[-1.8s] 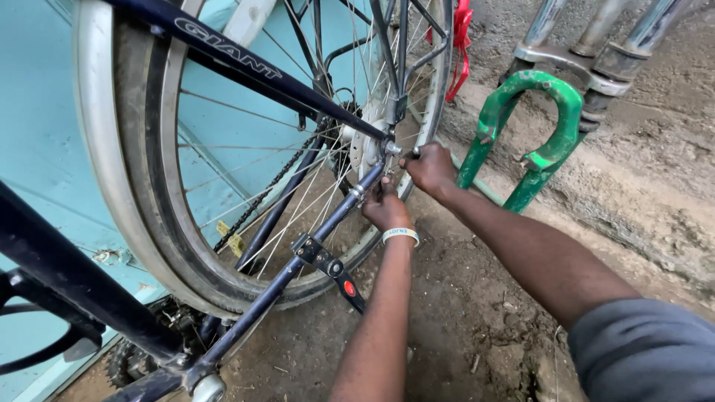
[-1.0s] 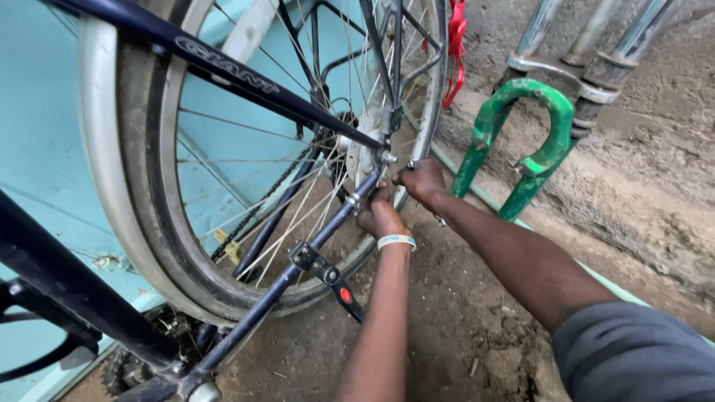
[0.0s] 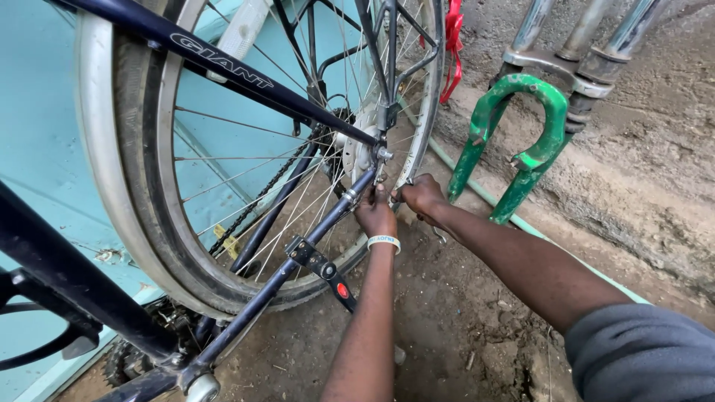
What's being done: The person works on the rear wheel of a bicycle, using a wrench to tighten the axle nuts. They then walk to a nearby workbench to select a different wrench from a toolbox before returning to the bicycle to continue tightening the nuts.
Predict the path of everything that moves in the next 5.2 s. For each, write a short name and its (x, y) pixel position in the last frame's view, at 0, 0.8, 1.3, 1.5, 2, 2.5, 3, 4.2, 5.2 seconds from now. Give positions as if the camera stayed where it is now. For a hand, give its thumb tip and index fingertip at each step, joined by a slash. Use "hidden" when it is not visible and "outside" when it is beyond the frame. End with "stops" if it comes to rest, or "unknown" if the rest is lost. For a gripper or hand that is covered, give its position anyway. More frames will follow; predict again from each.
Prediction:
silver double-ended ring wrench: (425, 210) (423, 190) (418, 190) (423, 211) (421, 215) (417, 199) (415, 198) (415, 218) (413, 188)
left hand: (383, 190)/(384, 185) (381, 183)/(378, 182) (382, 182)/(375, 187) (387, 190)/(380, 189) (375, 191)/(388, 188) (383, 203)/(394, 202) (388, 188)/(382, 191) (385, 193)/(382, 186) (384, 185)/(384, 180)
right hand: (405, 193)/(407, 194) (401, 180)/(406, 186) (397, 179)/(402, 184) (397, 194)/(403, 198) (396, 199)/(398, 202) (383, 189)/(378, 178) (381, 180)/(382, 182) (393, 195)/(395, 196) (417, 141)/(421, 157)

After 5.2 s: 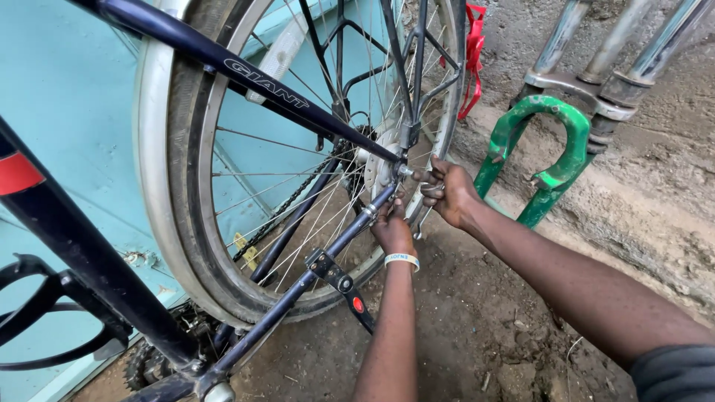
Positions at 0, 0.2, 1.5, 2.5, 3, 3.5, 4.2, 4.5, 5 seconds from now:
silver double-ended ring wrench: (429, 204) (436, 217) (433, 229) (441, 206) (426, 195) (428, 208) (442, 234) (450, 216) (431, 194)
left hand: (400, 200)/(400, 195) (406, 200)/(399, 193) (414, 202)/(404, 184) (391, 204)/(404, 213) (394, 213)/(404, 209) (395, 214)/(407, 218) (389, 224)/(395, 217) stops
right hand: (435, 159)/(438, 174) (407, 206)/(425, 210) (408, 216)/(405, 225) (402, 193)/(402, 186) (393, 194)/(399, 190) (405, 192)/(404, 200) (413, 214)/(418, 219) (423, 190)/(424, 204) (410, 201)/(415, 201)

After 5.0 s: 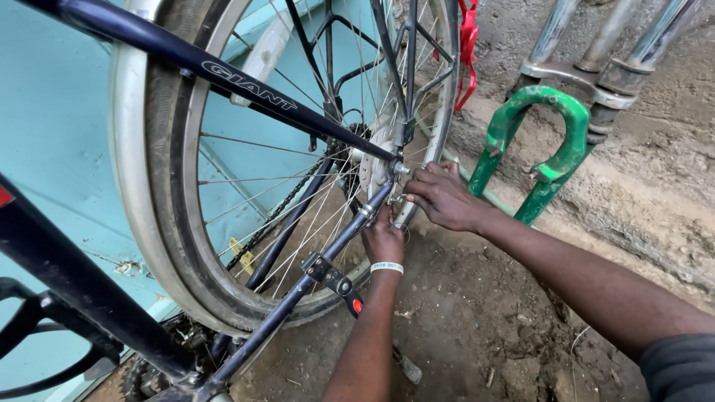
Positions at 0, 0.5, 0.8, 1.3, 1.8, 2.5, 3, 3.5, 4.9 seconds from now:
silver double-ended ring wrench: (429, 188) (416, 217) (413, 221) (419, 176) (420, 183) (416, 220) (415, 180) (414, 225) (425, 203)
right hand: (408, 196)/(413, 196) (400, 203)/(399, 212) (403, 213)/(400, 221) (408, 186)/(408, 188) (404, 197)/(406, 198) (405, 214)/(404, 227) (406, 194)/(407, 195) (406, 211)/(403, 224) (407, 205)/(412, 209)

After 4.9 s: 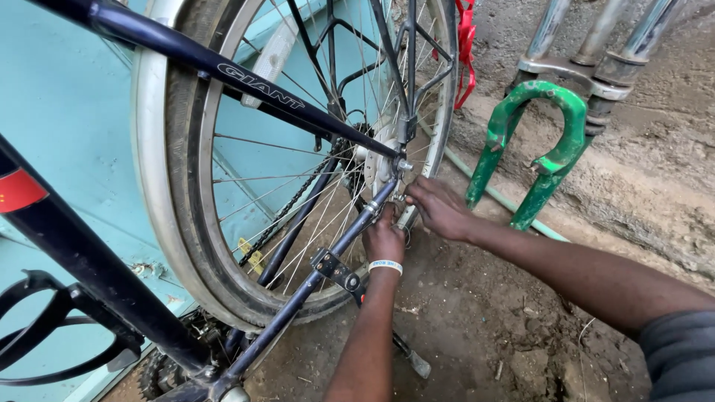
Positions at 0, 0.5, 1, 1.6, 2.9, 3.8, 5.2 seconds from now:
silver double-ended ring wrench: (426, 197) (417, 177) (409, 227) (408, 227) (413, 223) (428, 179) (419, 214)
left hand: (390, 225)/(399, 210) (390, 225)/(399, 217) (399, 221)/(397, 210) (400, 221)/(398, 209) (406, 220)/(398, 212) (396, 201)/(401, 205) (399, 198)/(406, 204)
right hand: (408, 199)/(412, 203) (405, 194)/(407, 191) (401, 199)/(399, 211) (402, 202)/(399, 211) (404, 197)/(403, 212) (411, 195)/(417, 194) (403, 192)/(402, 206)

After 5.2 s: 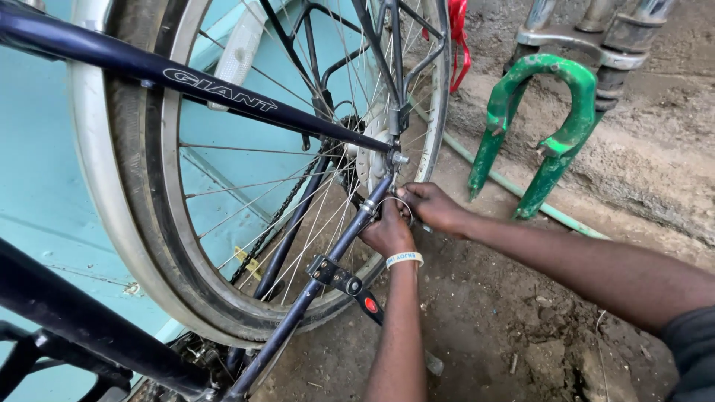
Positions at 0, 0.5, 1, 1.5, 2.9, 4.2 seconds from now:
silver double-ended ring wrench: (414, 212) (411, 208) (423, 189) (421, 160) (425, 179) (422, 202)
left hand: (390, 199)/(398, 205) (390, 202)/(382, 202) stops
right hand: (396, 190)/(396, 204) (398, 190)/(394, 202) (410, 177)/(411, 194) (403, 186)/(411, 187) (399, 187)/(407, 179) (402, 188)/(410, 189)

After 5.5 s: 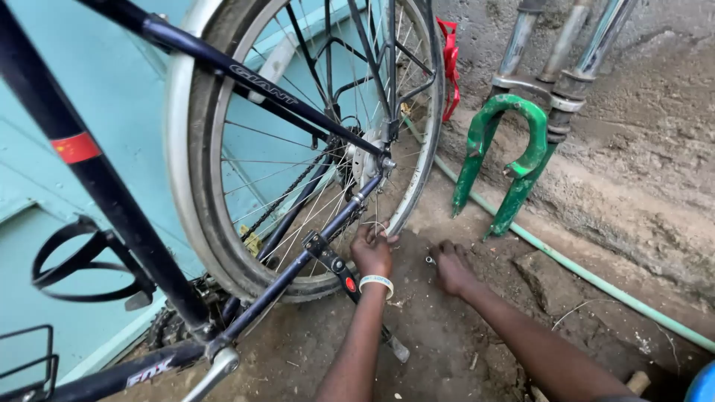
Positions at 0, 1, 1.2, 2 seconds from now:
left hand: (385, 235)/(382, 223) (362, 226)/(364, 221) (360, 217)/(349, 219) (379, 214)/(377, 203)
right hand: (432, 278)/(430, 253) (362, 202)/(371, 200) (368, 198)/(369, 201) (407, 236)/(396, 237)

